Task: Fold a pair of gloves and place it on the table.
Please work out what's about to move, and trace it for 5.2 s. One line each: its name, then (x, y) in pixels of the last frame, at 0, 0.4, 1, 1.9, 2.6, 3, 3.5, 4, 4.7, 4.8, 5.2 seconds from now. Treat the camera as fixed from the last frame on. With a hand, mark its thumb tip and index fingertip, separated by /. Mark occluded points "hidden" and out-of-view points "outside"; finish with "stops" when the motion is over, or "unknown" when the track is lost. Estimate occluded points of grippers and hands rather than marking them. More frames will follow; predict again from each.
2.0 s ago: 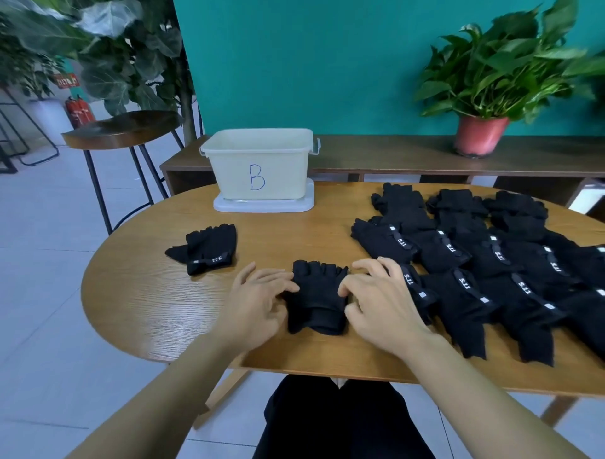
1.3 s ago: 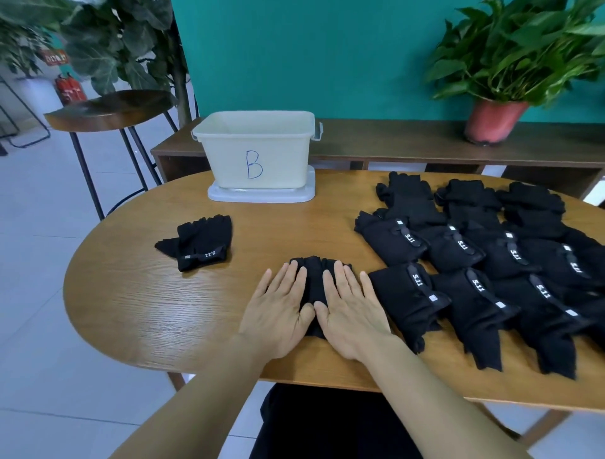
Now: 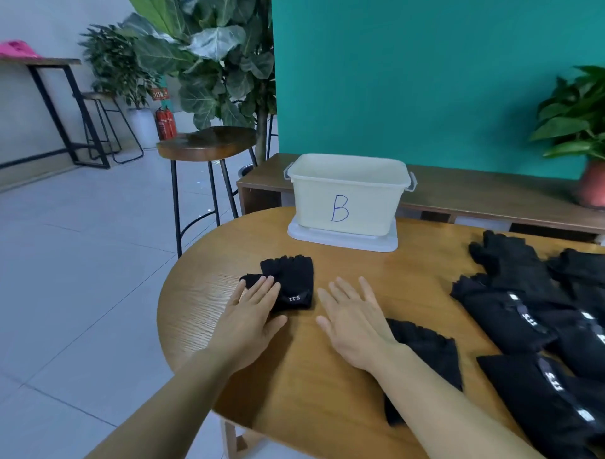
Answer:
black fingerless glove: (286, 281) (284, 279) (308, 308) (399, 333) (438, 293) (436, 294) (423, 351) (418, 361) (413, 369) (411, 369) (404, 365)
left hand: (285, 313)/(278, 275) (289, 308)/(279, 278) (299, 338)/(302, 304) (388, 302)/(398, 284) (414, 273)/(424, 266) (411, 284)/(423, 275) (389, 366)/(408, 365) (379, 376)/(395, 372) (418, 354)/(410, 316) (420, 367)/(405, 321) (397, 361)/(383, 316)
right hand: (318, 309)/(319, 280) (293, 299)/(294, 291) (327, 315)/(328, 330) (417, 269)/(410, 292) (460, 265)/(449, 258) (453, 282)/(449, 275) (445, 374)/(438, 364) (456, 407)/(436, 390) (417, 361)/(421, 322) (413, 368)/(423, 329) (417, 368)/(431, 330)

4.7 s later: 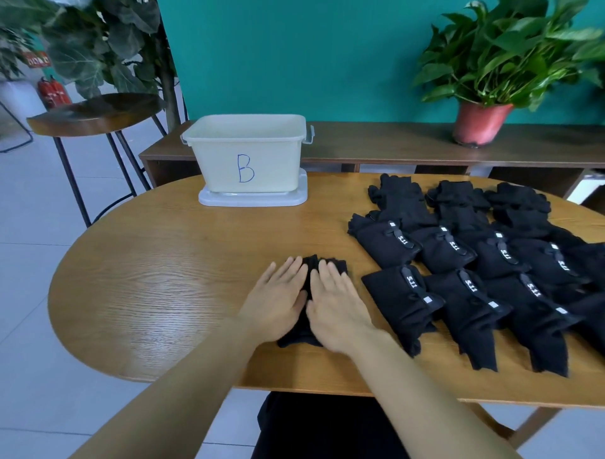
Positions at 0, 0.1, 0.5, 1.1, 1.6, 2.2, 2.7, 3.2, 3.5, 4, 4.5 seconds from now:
black fingerless glove: hidden hidden hidden hidden (307, 330) (310, 281) (308, 281) (300, 280) (309, 295) (332, 314) (338, 310)
black fingerless glove: (310, 298) (308, 299) (302, 297) (310, 294) (311, 294) (310, 276) (308, 278) (300, 278) (309, 293) (332, 311) (338, 307)
left hand: (310, 283)/(307, 255) (305, 293)/(302, 260) (288, 292)/(282, 259) (297, 351)/(297, 312) (295, 328)/(298, 313) (285, 276)/(288, 273) (287, 271)/(278, 260) (298, 291)/(289, 264) (300, 298)/(286, 274) (331, 313)/(320, 278) (358, 327)/(350, 282)
right hand: (310, 290)/(314, 258) (308, 296)/(317, 264) (311, 296)/(324, 263) (313, 335)/(317, 294) (330, 335)/(321, 312) (334, 273)/(343, 245) (329, 272)/(337, 268) (315, 280)/(314, 257) (321, 307)/(334, 293) (347, 346)/(363, 322) (366, 336)/(369, 315)

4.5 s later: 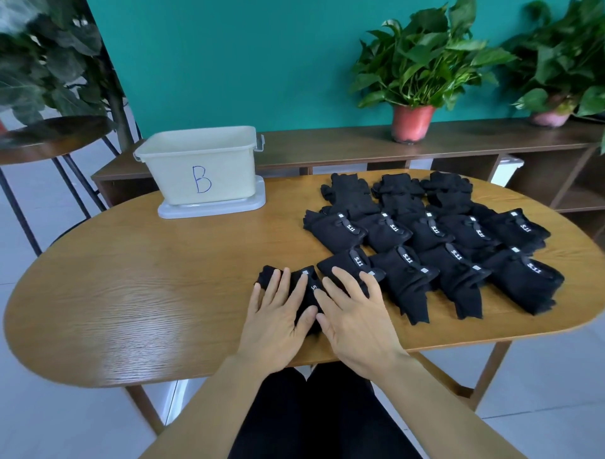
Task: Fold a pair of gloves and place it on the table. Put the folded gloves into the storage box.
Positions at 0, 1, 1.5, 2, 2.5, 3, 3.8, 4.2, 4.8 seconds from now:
white storage box marked B: (201, 166) (201, 166) (201, 166) (201, 166) (201, 166) (204, 162) (214, 190) (227, 212) (227, 214)
left hand: (312, 303)/(304, 267) (303, 282)/(294, 246) (244, 256)/(229, 219) (199, 170)/(178, 142) (174, 156)/(143, 124) (178, 153)/(148, 128) (183, 183)/(143, 161) (206, 216)/(152, 194) (206, 213)/(155, 186)
right hand: (320, 311)/(323, 294) (323, 293)/(321, 271) (271, 249)/(276, 211) (232, 174)/(240, 139) (217, 158)/(241, 121) (216, 152)/(244, 131) (234, 176)/(264, 156) (256, 202)/(273, 182) (254, 205)/(282, 169)

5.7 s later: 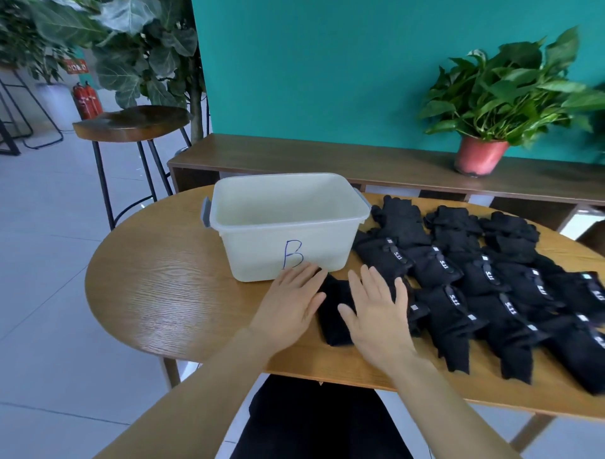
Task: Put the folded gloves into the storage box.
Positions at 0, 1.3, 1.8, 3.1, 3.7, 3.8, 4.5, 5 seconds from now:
black fingerless glove: (334, 312) (308, 316) (319, 329) (357, 299) (347, 182) (336, 181) (315, 251) (312, 270)
black fingerless glove: (334, 312) (308, 316) (319, 329) (357, 299) (347, 182) (336, 181) (315, 251) (312, 270)
white storage box marked B: (287, 227) (287, 227) (287, 227) (287, 227) (287, 227) (287, 227) (293, 218) (297, 219)
left hand: (326, 289)/(324, 271) (289, 303)/(285, 290) (295, 317)/(294, 306) (303, 279)/(292, 259) (276, 200)/(236, 172) (275, 201)/(230, 172) (273, 238)/(225, 183) (275, 248)/(225, 184)
right hand: (341, 305)/(354, 277) (316, 295)/(302, 273) (306, 320)/(292, 297) (337, 287)/(336, 279) (328, 172)/(327, 168) (318, 171)/(318, 167) (307, 241)/(300, 237) (301, 264)/(290, 257)

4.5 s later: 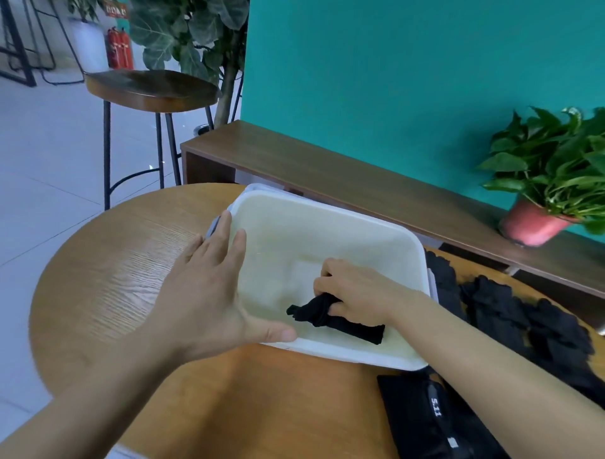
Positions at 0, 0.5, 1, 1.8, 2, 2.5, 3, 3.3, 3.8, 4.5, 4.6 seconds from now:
black fingerless glove: (336, 320) (325, 339) (324, 336) (343, 324) stops
black fingerless glove: (336, 320) (325, 339) (324, 336) (343, 324) stops
folded pair of black gloves: (423, 416) (423, 416) (423, 416) (423, 416) (423, 416) (423, 416) (382, 438) outside (358, 457) outside outside
left hand: (297, 335)/(244, 215) (297, 353)/(245, 218) (297, 356)/(242, 218) (306, 356)/(244, 229) (306, 347)/(243, 230) (306, 354)/(243, 234) (304, 351)/(243, 233) (305, 350)/(242, 232) stops
right hand: (328, 303)/(320, 295) (314, 330)/(301, 312) (330, 319)/(305, 304) (357, 321)/(345, 275) (390, 345)/(386, 294) (391, 420)/(414, 371) (371, 440)/(364, 390) outside/(344, 437) (346, 447)/(341, 391) (351, 446)/(341, 423) (352, 446)/(341, 425)

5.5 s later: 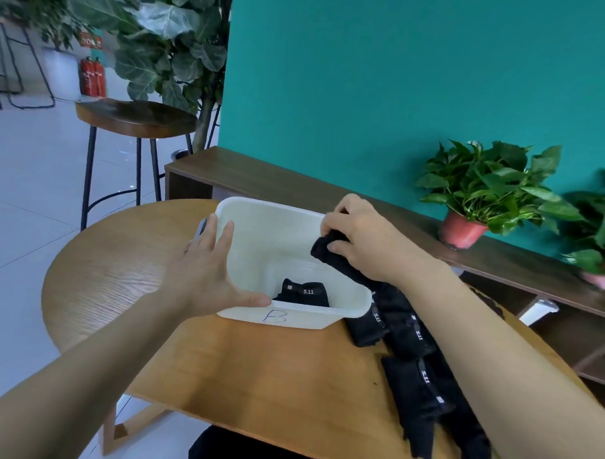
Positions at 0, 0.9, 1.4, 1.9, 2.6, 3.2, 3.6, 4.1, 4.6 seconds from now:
white storage box marked B: (288, 267) (288, 249) (290, 254) (291, 256) (288, 269) (298, 279) stops
folded pair of black gloves: (342, 259) (292, 275) (293, 269) (291, 273) (308, 274) stops
folded pair of black gloves: (416, 396) (416, 396) (416, 396) (416, 396) (416, 396) (416, 396) (412, 395) (363, 394) (352, 408)
left hand: (271, 300)/(231, 219) (268, 294)/(236, 205) (268, 295)/(236, 209) (270, 299)/(237, 212) (286, 295)/(242, 222) (293, 311)/(237, 227) stops
right hand: (329, 238)/(324, 231) (286, 271)/(276, 264) (300, 266)/(284, 249) (308, 277)/(287, 257) (345, 275)/(340, 253) (387, 388)/(409, 363) (382, 393)/(392, 370) (366, 395)/(342, 379) (357, 365)/(343, 344)

